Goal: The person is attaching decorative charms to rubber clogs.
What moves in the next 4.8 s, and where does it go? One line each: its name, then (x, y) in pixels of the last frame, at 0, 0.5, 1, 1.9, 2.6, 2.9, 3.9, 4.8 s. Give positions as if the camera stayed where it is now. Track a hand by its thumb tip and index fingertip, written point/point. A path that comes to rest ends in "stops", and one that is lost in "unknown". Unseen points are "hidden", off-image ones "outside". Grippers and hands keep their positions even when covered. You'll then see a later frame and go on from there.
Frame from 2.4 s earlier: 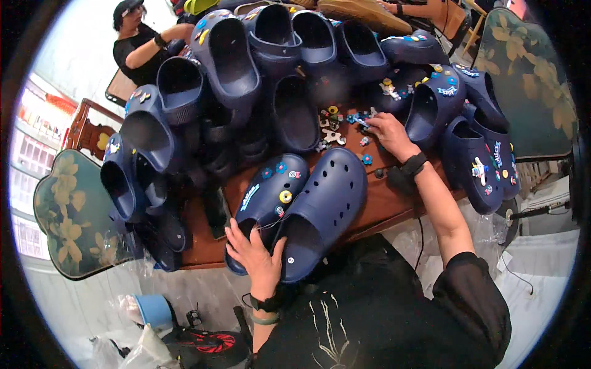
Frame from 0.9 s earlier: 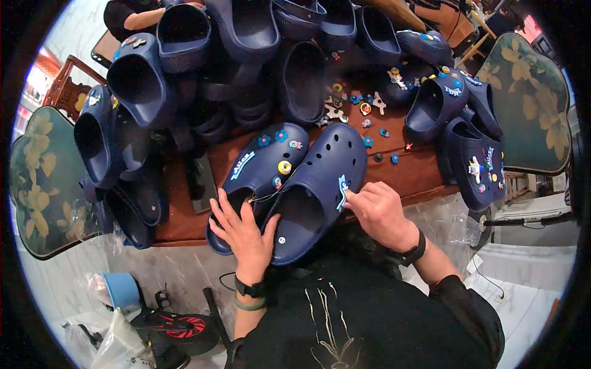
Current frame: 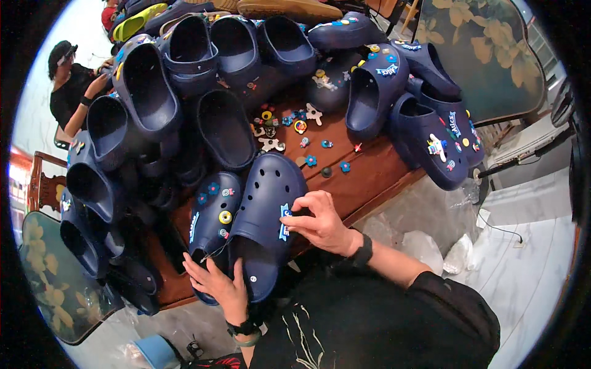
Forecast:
blue and white lettering charm: (284, 222) (293, 232) stops
blue flower charm: (345, 167) (341, 162) (276, 186) hidden hidden hidden (252, 210) (252, 210)
blue flower charm: (311, 161) (311, 161) hidden hidden hidden hidden (307, 145) (275, 174)
right hand: (290, 230)/(285, 223) (341, 167)/(341, 158) (283, 191)/(281, 180) (263, 208)/(259, 201) (273, 218)/(269, 212) (267, 212)/(265, 205) (312, 154)/(310, 147) (290, 204)/(287, 194)

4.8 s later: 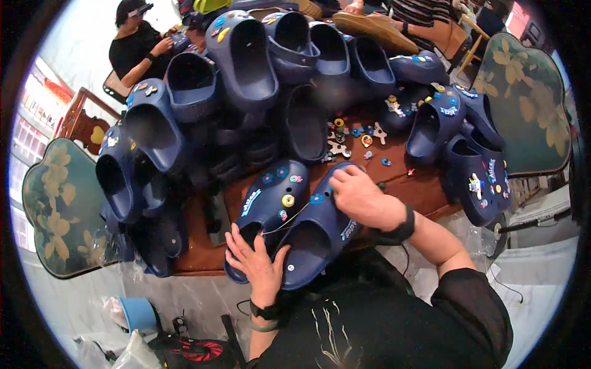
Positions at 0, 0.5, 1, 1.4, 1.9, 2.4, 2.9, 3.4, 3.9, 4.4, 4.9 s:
left hand: (285, 247)/(259, 234) (280, 248)/(256, 236) (280, 248)/(255, 236) (280, 247)/(256, 236) (280, 247)/(255, 234) (276, 246)/(250, 233) (279, 246)/(253, 235) (281, 244)/(257, 232) (295, 245)/(273, 238) stops
right hand: (344, 206)/(343, 197) (334, 190)/(339, 186) (340, 200)/(336, 194) (333, 193)/(334, 185) (333, 190)/(335, 186) (332, 189)/(332, 188) (381, 187)/(379, 180) (332, 179)/(331, 166) (343, 185)/(340, 180) (351, 182)/(340, 180) (345, 194)/(345, 190)

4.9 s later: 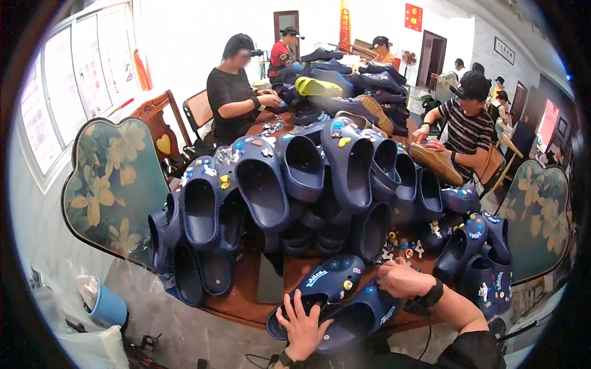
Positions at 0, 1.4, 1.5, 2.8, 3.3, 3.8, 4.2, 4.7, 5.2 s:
round green and white charm: (408, 289) (408, 289) (408, 289) (397, 284) (394, 283) (394, 283) (394, 280) stops
left hand: (330, 321)/(316, 309) (318, 318)/(303, 305) stops
right hand: (382, 291)/(381, 288) (418, 288)/(418, 284) (415, 289)/(415, 285) (395, 301)/(395, 290) (388, 302)/(390, 299) (387, 301)/(388, 297) (386, 299)/(386, 294) (411, 258)/(413, 257) (397, 249)/(400, 241)

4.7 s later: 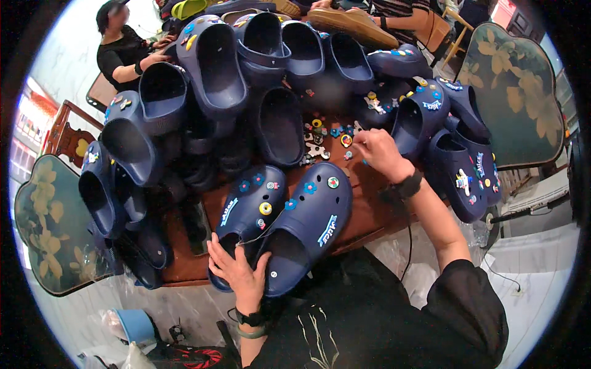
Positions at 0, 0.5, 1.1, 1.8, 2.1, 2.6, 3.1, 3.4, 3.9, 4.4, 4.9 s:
small blue flower charm: (335, 132) (335, 132) (330, 169) (340, 201) (331, 198) (332, 199) hidden hidden hidden (330, 202) (330, 202)
right hand: (353, 145)/(356, 143) (336, 137)/(336, 128) (336, 172)/(333, 165) (355, 217)/(347, 200) (355, 208)/(340, 198) (352, 206)/(343, 190) (322, 193)/(316, 169) (310, 185)/(305, 175) (333, 175)/(331, 157) (346, 179)/(348, 166) (330, 194)/(326, 174)

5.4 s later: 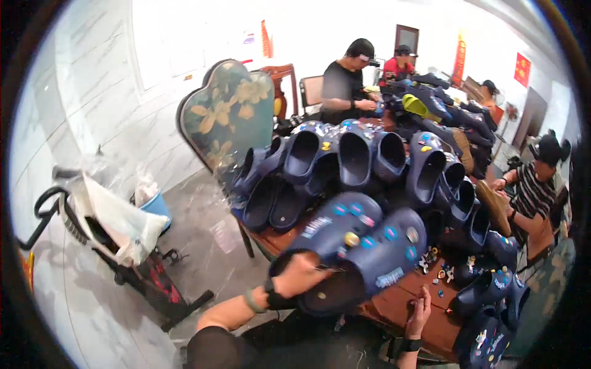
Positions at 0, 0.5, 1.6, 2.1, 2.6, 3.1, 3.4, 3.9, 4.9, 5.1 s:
navy clog with blue flower charms: (371, 261) (285, 123) (297, 121) stops
navy clog with flower and yellow charms: (325, 235) (257, 124) (256, 140) stops
navy clog with yellow and blue charms: (482, 291) (482, 291) (482, 291) (482, 291) (482, 291) (482, 291) (482, 291) (490, 289) (382, 277) (376, 275)
blue and white lettering charm: (502, 284) (502, 284) (502, 284) (502, 284) (502, 284) (502, 284) (502, 284) (502, 284) (502, 284) (370, 294)
left hand: (333, 273)/(327, 268) (265, 135)/(260, 130) (331, 278)/(337, 264) (360, 291)/(361, 288) (354, 285)/(354, 284) (358, 286)/(357, 284) (353, 285)/(354, 284) (353, 287)/(353, 286) (351, 272)/(353, 264) (369, 295)/(366, 282)
right hand: (423, 299)/(423, 289) (416, 307)/(416, 303) (401, 306)/(402, 304) (397, 304)/(399, 303) (409, 307)/(411, 305) (475, 359)/(478, 357) (460, 312)/(480, 314) (467, 304)/(480, 307) (366, 303)/(383, 286) (369, 297)/(382, 284)

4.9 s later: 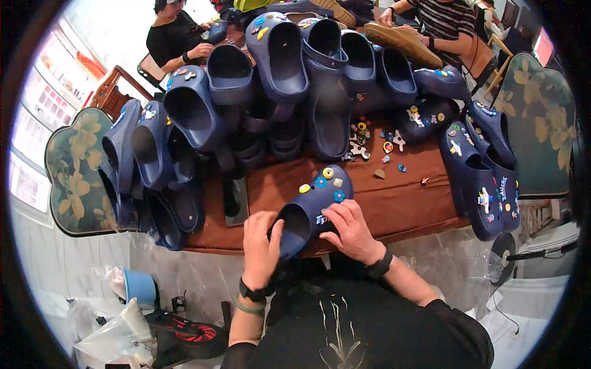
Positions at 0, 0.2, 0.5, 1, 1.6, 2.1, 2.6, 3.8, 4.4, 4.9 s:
navy clog with yellow and blue charms: (312, 208) (305, 209) (305, 208) (312, 213) (312, 215) (316, 216) (315, 212) (316, 222) (317, 218) (317, 216)
blue and white lettering charm: (322, 219) (324, 219) (327, 220) (331, 232) (344, 228) (382, 177) (393, 175) stops
left hand: (279, 224)/(275, 214) (316, 233)/(305, 217) (318, 217)/(313, 229) (320, 224)/(315, 231) (323, 224)/(310, 221) (328, 226)/(306, 199) (329, 223)/(307, 197) stops
right hand: (323, 237)/(324, 211) (322, 228)/(322, 208) (323, 226)/(326, 213) (332, 230)/(332, 227) (333, 233)/(337, 226) (378, 177)/(384, 164) (340, 172)/(339, 170) (320, 197)/(317, 193) (317, 195)/(321, 193) (315, 192)/(321, 188)

